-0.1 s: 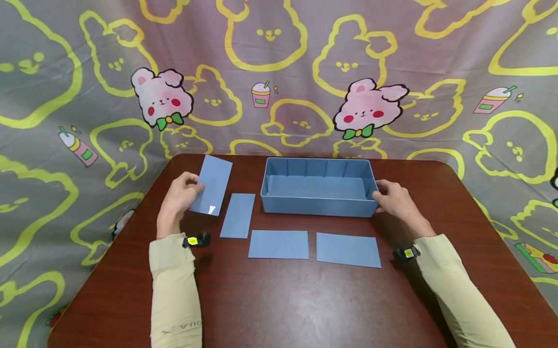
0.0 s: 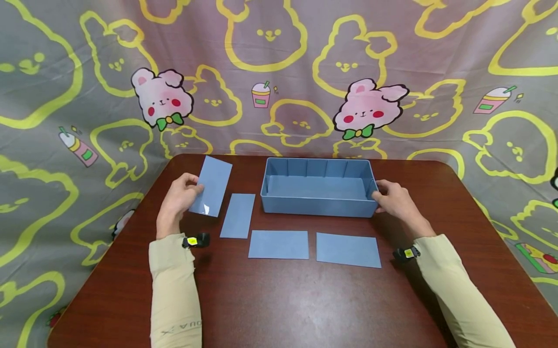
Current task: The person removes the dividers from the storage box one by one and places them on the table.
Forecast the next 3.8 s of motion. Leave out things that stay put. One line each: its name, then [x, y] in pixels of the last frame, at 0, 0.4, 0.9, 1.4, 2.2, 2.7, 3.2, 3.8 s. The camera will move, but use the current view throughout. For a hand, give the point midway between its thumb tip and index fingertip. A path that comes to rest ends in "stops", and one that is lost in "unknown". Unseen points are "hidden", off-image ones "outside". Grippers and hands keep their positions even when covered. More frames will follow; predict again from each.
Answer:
blue rectangular plastic divider: [211, 187] [210, 193] [209, 200] [206, 206] [204, 209] stops
left hand: [199, 184] [201, 190] [199, 197] [196, 202] [194, 209] [193, 210] [192, 208] [193, 199]

